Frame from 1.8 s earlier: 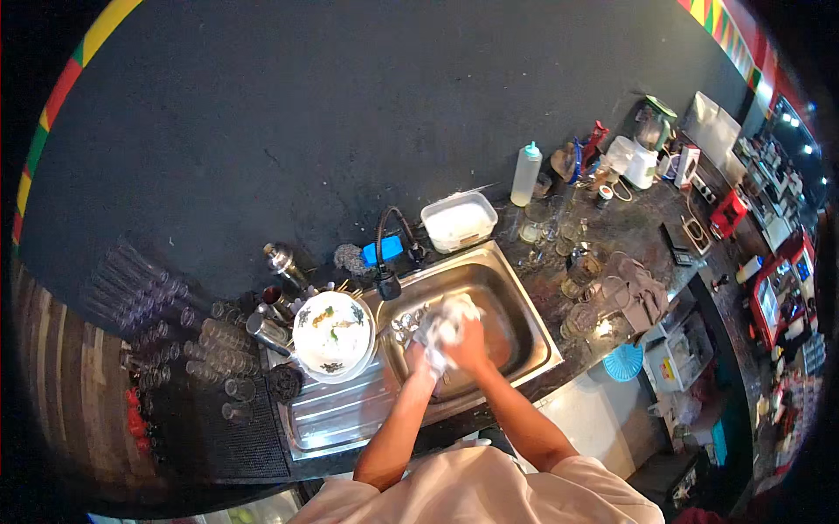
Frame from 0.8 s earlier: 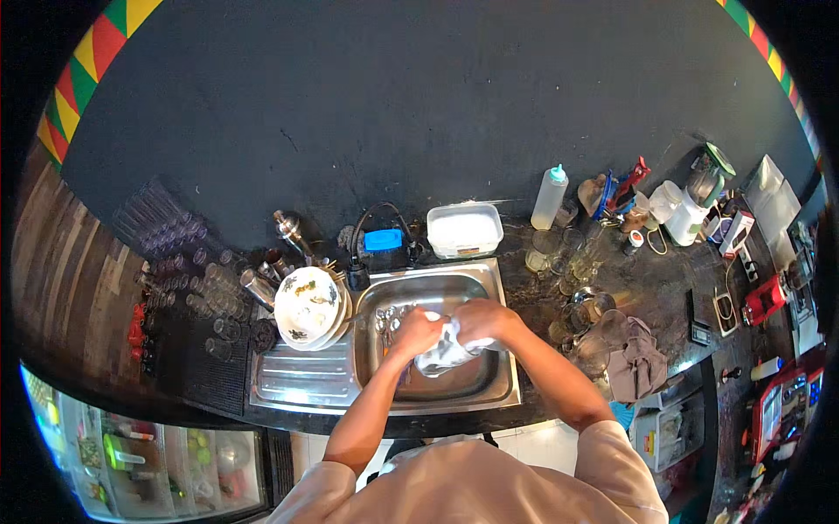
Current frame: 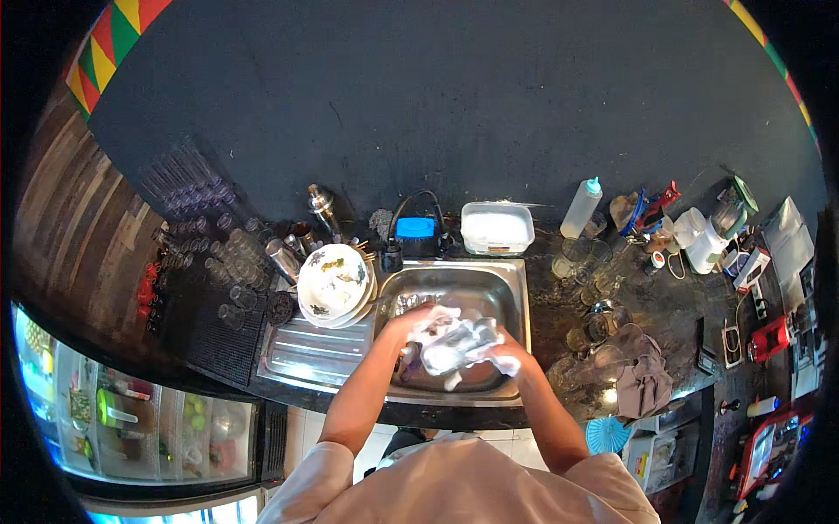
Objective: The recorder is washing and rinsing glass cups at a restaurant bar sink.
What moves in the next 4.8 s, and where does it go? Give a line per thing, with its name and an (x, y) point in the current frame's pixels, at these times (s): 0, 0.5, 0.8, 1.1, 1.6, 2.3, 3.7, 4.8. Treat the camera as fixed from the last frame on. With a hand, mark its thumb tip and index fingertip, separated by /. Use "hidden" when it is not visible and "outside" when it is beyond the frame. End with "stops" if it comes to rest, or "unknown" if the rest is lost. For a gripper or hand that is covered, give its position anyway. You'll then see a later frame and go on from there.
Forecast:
clear glass mug: (461, 345) (453, 328) (449, 320) (447, 322) (440, 316) (438, 324) (451, 310) (431, 317)
soapy gray sponge: (489, 352) (466, 346) (477, 333) (467, 346) (471, 337) (461, 326) (461, 331) (457, 342)
left hand: (452, 317)/(452, 325) (435, 302)/(450, 300) (433, 303)/(439, 292) (426, 293)/(437, 289) (426, 295)/(437, 294) (426, 298)/(442, 302) (440, 291)/(448, 286) (446, 304)/(446, 293)
right hand: (485, 353)/(471, 327) (461, 348)/(458, 332) (471, 336)/(466, 324) (471, 320)/(455, 307) (465, 341)/(469, 317) (453, 346)/(449, 322) (461, 328)/(460, 323) (458, 341)/(443, 315)

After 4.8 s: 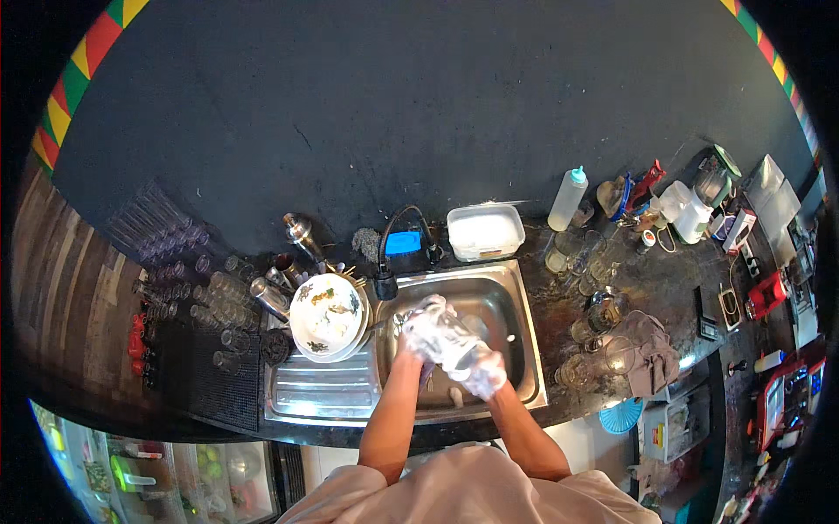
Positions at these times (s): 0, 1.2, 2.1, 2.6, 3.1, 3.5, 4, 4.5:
clear glass mug: (438, 335) (432, 331) (429, 355) (428, 358) (431, 358) (424, 367) (424, 380) (422, 389)
soapy gray sponge: (471, 359) (479, 341) (464, 234) stops
left hand: (450, 319)/(448, 306) (402, 314)/(417, 309) (398, 341)/(421, 332) (398, 345)/(422, 335) (403, 345)/(423, 335) (397, 352)/(420, 346) (397, 363)/(419, 356) (393, 372)/(415, 365)
right hand: (471, 359)/(451, 333) (493, 351)/(479, 337) (463, 271)/(459, 238) (469, 255)/(475, 226) (458, 276)/(462, 274) (436, 268)/(450, 267) (440, 275)/(439, 256) (404, 349)/(406, 338)

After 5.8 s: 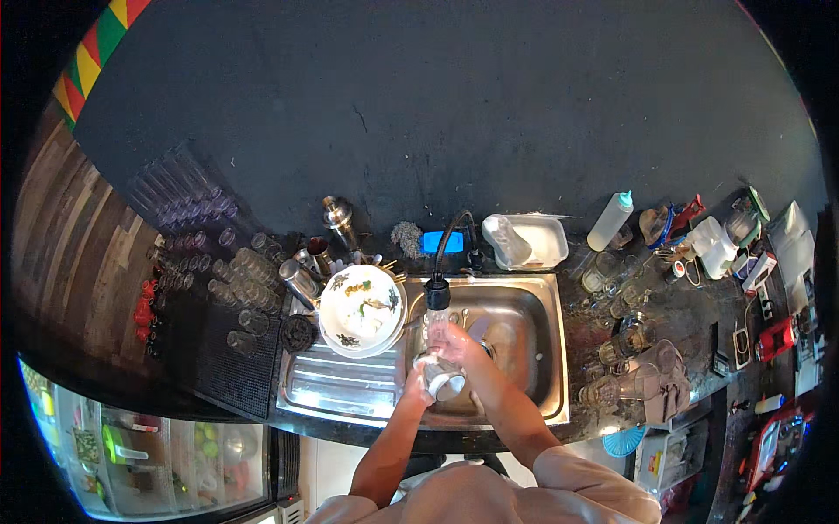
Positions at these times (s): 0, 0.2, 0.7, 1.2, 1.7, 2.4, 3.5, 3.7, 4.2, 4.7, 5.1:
clear glass mug: (440, 379) (433, 368) (418, 341) (451, 352) (464, 359) (478, 354) (448, 344) (450, 352) (442, 354) (452, 349) (463, 350)
left hand: (423, 360)/(437, 358) (429, 350)/(434, 348) (428, 339)/(418, 331) (463, 348)/(461, 332) (447, 319)/(453, 324) (434, 300)/(452, 296) (450, 338)/(445, 330) (450, 343)/(447, 335) (431, 342)/(433, 339) (465, 345)/(458, 333) (459, 318)/(464, 320)
right hand: (433, 322)/(432, 326) (443, 318)/(441, 323) (451, 312)/(442, 316) (466, 326)/(458, 328) (485, 339)/(489, 347) (501, 333)/(502, 343) (469, 322)/(464, 323) (469, 322)/(464, 328) (442, 333)/(447, 332) (475, 327)/(467, 335) (483, 335)/(485, 347)

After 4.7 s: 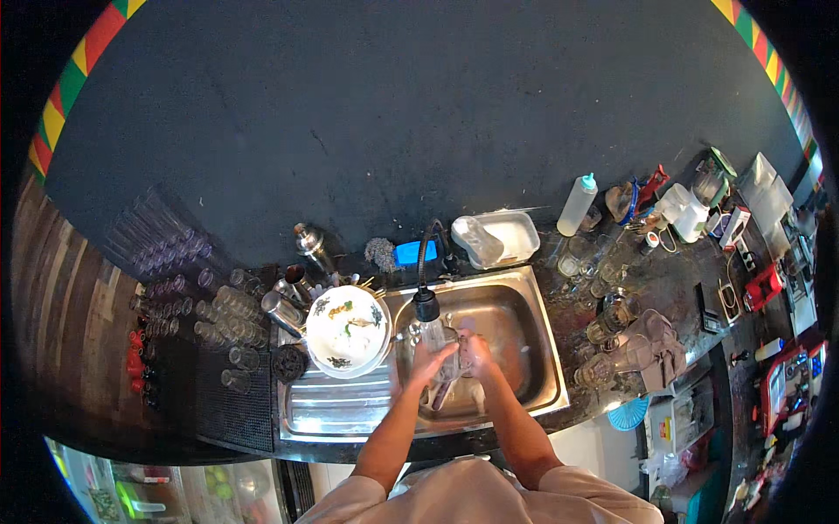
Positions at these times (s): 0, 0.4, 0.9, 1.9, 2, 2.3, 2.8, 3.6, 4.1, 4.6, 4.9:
clear glass mug: (446, 354) (457, 354) (429, 358) (439, 354) (441, 354) (439, 355) (430, 349) (439, 350) (430, 352) (440, 345) (431, 344)
left hand: (457, 348)/(449, 338) (448, 323)/(453, 324) (433, 358)/(426, 348) (421, 335)/(441, 333) (423, 338)/(443, 337) (420, 344)/(440, 341) (409, 346)/(421, 341) (418, 347)/(429, 344) (441, 368)/(428, 340) (444, 368)/(434, 334) (442, 369)/(429, 340)
right hand: (464, 329)/(458, 339) (474, 336)/(477, 347) (438, 327)/(438, 337) (454, 333)/(455, 335) (454, 333)/(456, 338) (454, 330)/(453, 334) (444, 326)/(439, 331) (460, 326)/(461, 336) (453, 326)/(444, 329) (459, 345)/(461, 337) (455, 346)/(457, 340)

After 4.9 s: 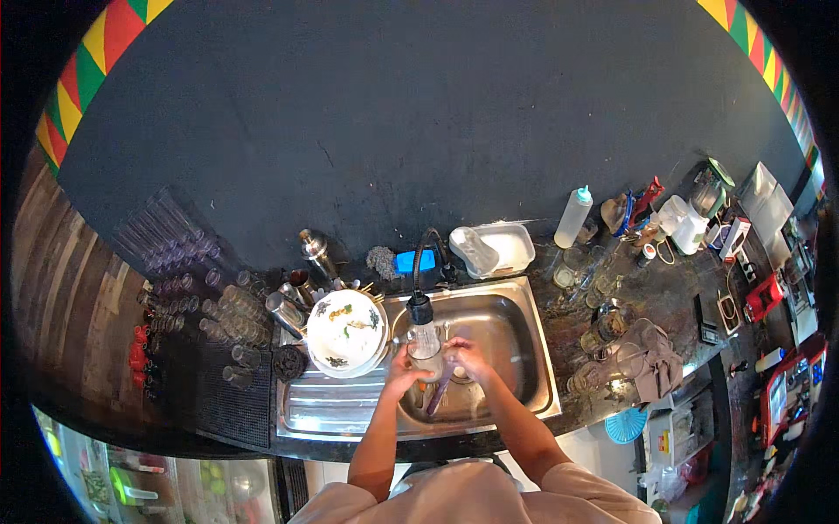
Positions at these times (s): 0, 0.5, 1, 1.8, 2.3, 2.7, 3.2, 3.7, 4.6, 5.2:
clear glass mug: (423, 350) (434, 364) (434, 354) (429, 367) (434, 364) (429, 356) (436, 368) (432, 359) (438, 361) (433, 350)
left hand: (433, 375)/(421, 346) (439, 358)/(450, 363) (410, 350)/(426, 344) (415, 363)/(422, 358) (423, 352)/(440, 354) (413, 347)/(436, 343) (441, 367)/(438, 356) (434, 371)/(425, 343) (429, 340)/(448, 344) (437, 346)/(442, 346)
right hand: (446, 352)/(448, 347) (454, 362)/(456, 365) (444, 374)/(458, 368) (441, 363)/(457, 365) (470, 347)/(460, 358) (464, 340)/(453, 348) (442, 337)/(428, 352) (447, 342)/(424, 344) (485, 361)/(471, 361) (444, 356)/(446, 344)

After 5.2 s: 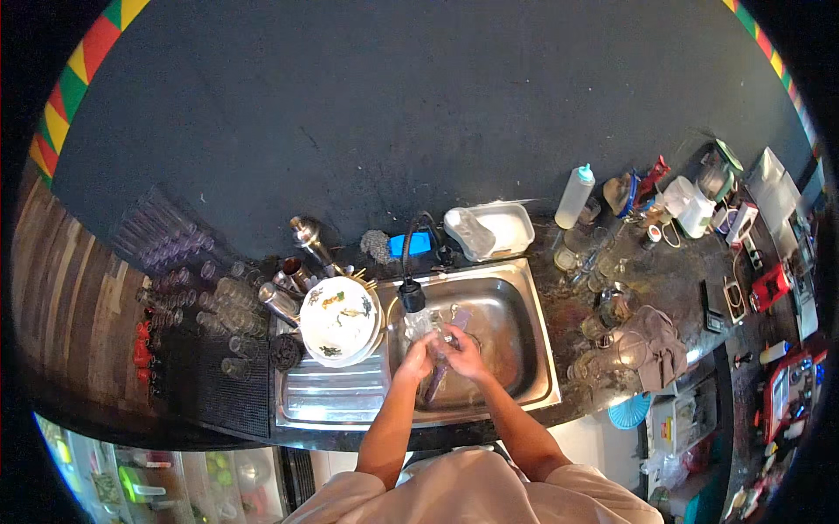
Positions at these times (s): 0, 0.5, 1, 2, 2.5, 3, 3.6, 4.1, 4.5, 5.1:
clear glass mug: (433, 337) (434, 335) (422, 338) (438, 342) (453, 354) (440, 370) (439, 363) (225, 387) (168, 377) (186, 356)
left hand: (437, 332)/(442, 332) (444, 355)/(435, 332) (430, 360)/(420, 331) (419, 342)/(441, 334) (433, 339)/(450, 338) (429, 348)/(446, 356) (439, 387)/(438, 340) (240, 408)/(217, 361) (178, 374)/(164, 374) (197, 353)/(183, 357)
right hand: (443, 343)/(445, 330) (459, 321)/(455, 329) (446, 320)/(445, 329) (434, 271)/(448, 254) (456, 296)/(456, 278) (457, 382)/(461, 368) (460, 368)/(466, 366) (440, 348)/(440, 344) (410, 353)/(414, 350) (433, 391)/(440, 391)

